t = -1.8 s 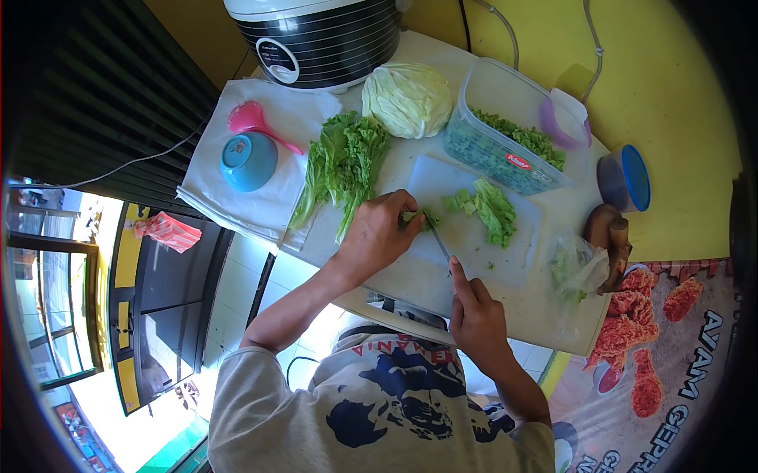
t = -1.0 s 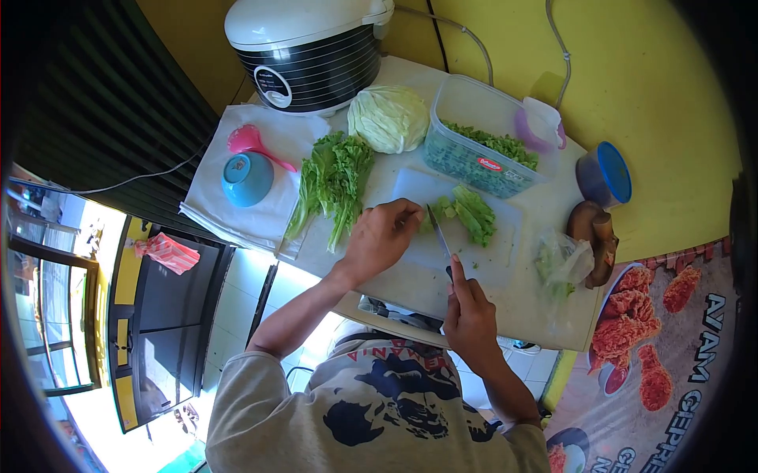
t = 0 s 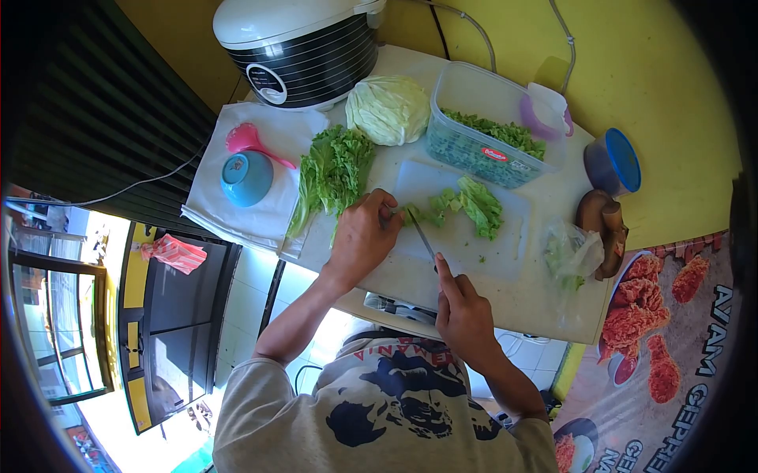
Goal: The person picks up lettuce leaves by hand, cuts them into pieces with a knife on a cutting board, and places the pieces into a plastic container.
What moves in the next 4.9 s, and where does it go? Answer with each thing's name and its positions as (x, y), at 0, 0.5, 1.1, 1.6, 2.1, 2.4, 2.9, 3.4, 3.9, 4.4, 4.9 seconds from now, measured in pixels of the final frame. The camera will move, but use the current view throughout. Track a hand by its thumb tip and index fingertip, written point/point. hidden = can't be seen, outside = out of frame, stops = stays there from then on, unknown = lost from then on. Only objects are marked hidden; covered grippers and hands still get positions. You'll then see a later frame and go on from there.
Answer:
black-handled kitchen knife: (428, 246) (425, 246) (415, 227) (443, 233) (461, 238) (451, 237) (435, 226) (432, 222) (438, 232) (468, 239) (468, 241)
small lettuce leaf: (409, 215) (408, 214) (408, 213) (412, 213) (424, 210) (411, 194) (412, 192) (412, 190) (412, 190) (424, 207) (432, 206)
left hand: (399, 214)/(390, 206) (397, 217)/(390, 210) (399, 220)/(392, 209) (399, 220)/(404, 206) (409, 205)/(413, 196) (403, 197)/(399, 190) (399, 199)/(404, 191) (399, 197)/(405, 190) (398, 199)/(402, 191) (423, 205)/(426, 194) (427, 218)/(430, 205)
right hand: (440, 296)/(440, 255) (438, 295)/(435, 255) (433, 279)/(426, 237) (454, 284)/(454, 243) (466, 286)/(471, 248) (457, 286)/(461, 246) (449, 273)/(444, 233) (446, 265)/(441, 224) (455, 279)/(450, 239) (478, 280)/(480, 245) (476, 286)/(479, 249)

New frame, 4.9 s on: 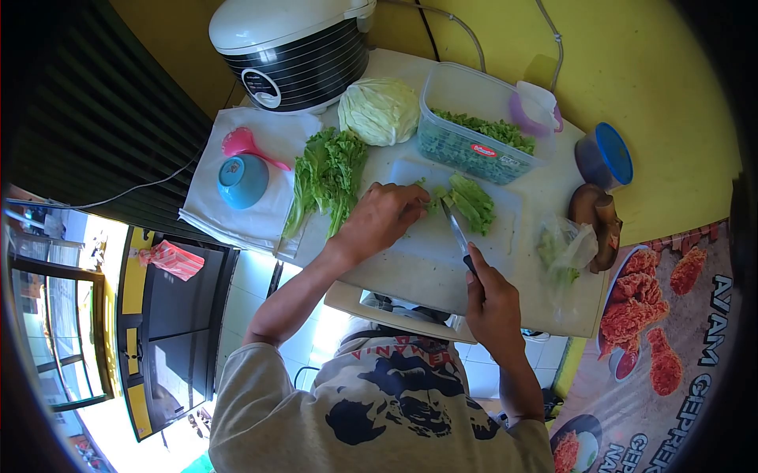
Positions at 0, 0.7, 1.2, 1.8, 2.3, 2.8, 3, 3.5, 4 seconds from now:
black-handled kitchen knife: (461, 236) (429, 248) (428, 243) (434, 234) (429, 237) (424, 231) (417, 218) (453, 233) (442, 244)
small lettuce leaf: (424, 203) (404, 195) (409, 198) (411, 195) (412, 196) (412, 194) (414, 196) (424, 194) (421, 192)
left hand: (420, 214)/(423, 202) (386, 204)/(387, 194) (389, 207)/(389, 191) (394, 206)/(388, 200) (396, 210)/(385, 199) (397, 208)/(388, 200) (399, 207)/(389, 200) (413, 193)/(407, 183) (420, 185)/(417, 180)
right hand: (470, 280)/(472, 244) (449, 288)/(441, 255) (446, 286)/(442, 251) (450, 279)/(445, 243) (447, 281)/(439, 243) (442, 272)/(432, 235) (438, 262)/(427, 223) (465, 279)/(464, 242) (459, 288)/(454, 253)

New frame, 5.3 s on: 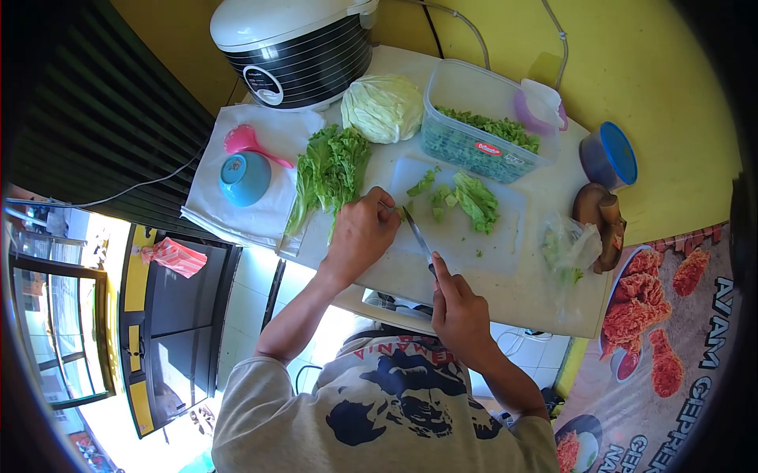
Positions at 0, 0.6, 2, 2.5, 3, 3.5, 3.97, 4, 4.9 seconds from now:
black-handled kitchen knife: (424, 246) (420, 245) (470, 232) (455, 232) (462, 226) (463, 224) (482, 236) (488, 237) (521, 214)
small lettuce leaf: (405, 210) (406, 207) (435, 202) (423, 205) (428, 208) (445, 154) hidden hidden hidden
left hand: (394, 213)/(388, 206) (393, 213)/(388, 207) (441, 216)/(438, 182) (415, 219)/(420, 175) (430, 222)/(432, 198) (450, 163)/(452, 150) (479, 123)/(488, 100) (482, 133)/(491, 111) (473, 234)/(474, 221)
right hand: (437, 291)/(437, 254) (433, 293)/(431, 253) (473, 271)/(478, 239) (466, 268)/(468, 236) (469, 265)/(471, 232) (470, 265)/(474, 232) (484, 273)/(499, 240) (488, 274)/(504, 241) (491, 248)/(516, 223)

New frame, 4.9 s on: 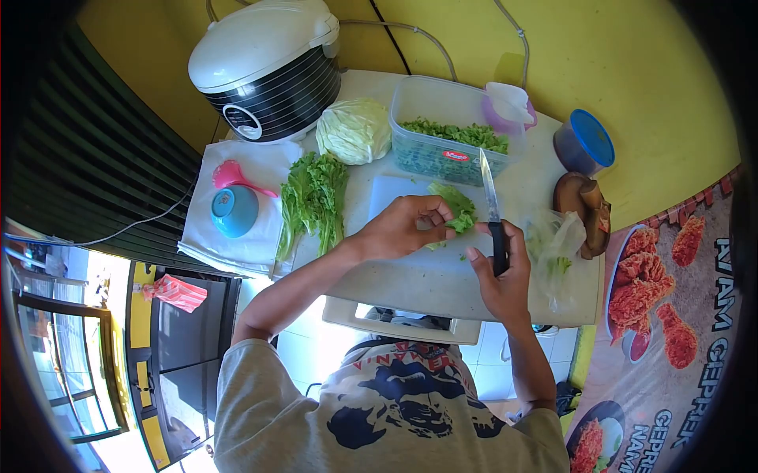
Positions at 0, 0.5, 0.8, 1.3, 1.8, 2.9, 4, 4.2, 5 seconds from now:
black-handled kitchen knife: (494, 213) (441, 199) (434, 207) (426, 198) (427, 233) (422, 236) (420, 234) (416, 238) (413, 242)
narrow lettuce leaf: (436, 238) (419, 243) (414, 241) (412, 213) (409, 213) (393, 219) (387, 222) stops
left hand: (451, 238)/(451, 225) (414, 257)/(418, 242) (413, 252)/(413, 241) (400, 219)/(395, 214) (400, 216)/(398, 205) (397, 223)/(389, 202) (389, 221)/(377, 197) (390, 221)/(377, 195) (386, 222)/(379, 219)
right hand: (469, 249)/(491, 222) (428, 244)/(434, 217) (424, 233)/(424, 227) (428, 220)/(430, 195) (445, 275)/(438, 238) (442, 277)/(434, 239) (439, 275)/(430, 237) (434, 280)/(427, 242) (428, 287)/(424, 246)

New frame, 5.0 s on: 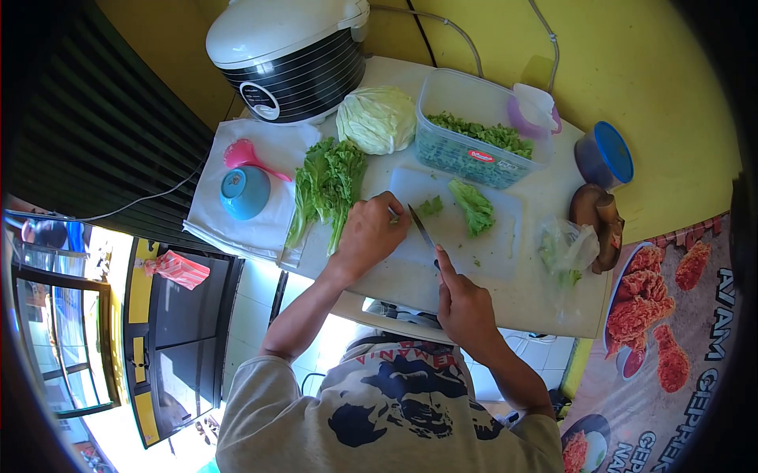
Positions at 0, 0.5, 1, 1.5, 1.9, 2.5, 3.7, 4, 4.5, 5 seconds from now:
black-handled kitchen knife: (429, 240) (426, 246) (422, 239) (451, 233) (437, 239) (432, 246) (425, 248) (423, 246) (421, 248) (419, 240)
narrow lettuce leaf: (403, 214) (401, 216) (400, 216) (423, 209) (419, 216) (413, 218) (402, 221) stops
left hand: (402, 216)/(396, 213) (397, 218)/(388, 215) (398, 218)/(389, 214) (417, 207)/(411, 198) (403, 220)/(403, 214) (401, 224)/(402, 216) (394, 226)/(393, 217) (392, 228)/(390, 221) (390, 225)/(389, 220) (386, 229)/(386, 226)
right hand: (440, 287)/(440, 246) (442, 290)/(437, 251) (437, 286)/(432, 244) (458, 280)/(462, 239) (449, 284)/(448, 243) (444, 292)/(443, 252) (441, 294)/(437, 255) (438, 297)/(434, 252) (440, 299)/(432, 255) (439, 287)/(431, 244)

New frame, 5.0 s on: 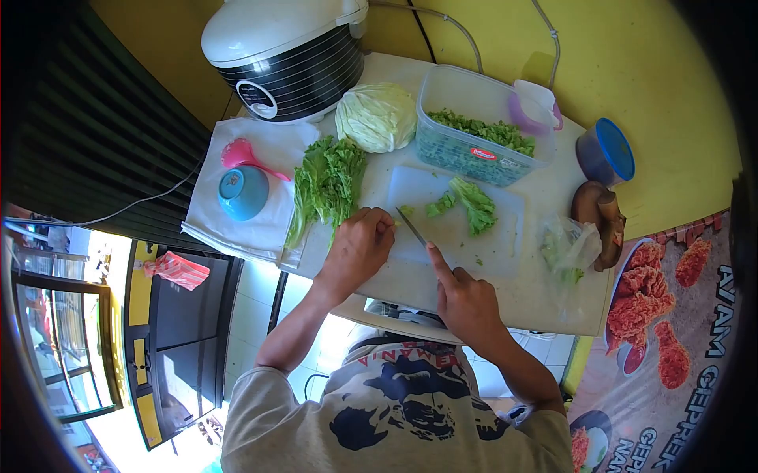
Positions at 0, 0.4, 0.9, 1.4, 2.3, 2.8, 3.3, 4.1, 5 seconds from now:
black-handled kitchen knife: (420, 239) (471, 230) (472, 231) (486, 238) (525, 242) (513, 227) (513, 229) (488, 207) (460, 240)
narrow lettuce leaf: (403, 214) (409, 211) (426, 213) (452, 164) hidden hidden hidden hidden hidden
broad lettuce leaf: (475, 205) (475, 205) (475, 205) (475, 205) (482, 214) (487, 232) (438, 214) (445, 232) (431, 215)
left hand: (387, 228)/(387, 225) (401, 227)/(393, 209) (432, 226)/(429, 197) (458, 172)/(466, 155) (470, 218)/(475, 208) (471, 229)/(475, 220) (448, 215)/(437, 173) (442, 226)/(439, 219) (419, 230)/(426, 217)
right hand: (441, 286)/(433, 243) (476, 270)/(479, 230) (479, 270)/(481, 233) (492, 278)/(495, 245) (521, 271)/(530, 252) (484, 256)/(489, 244) (482, 253)/(489, 230) (466, 229)/(469, 215) (472, 274)/(468, 240)

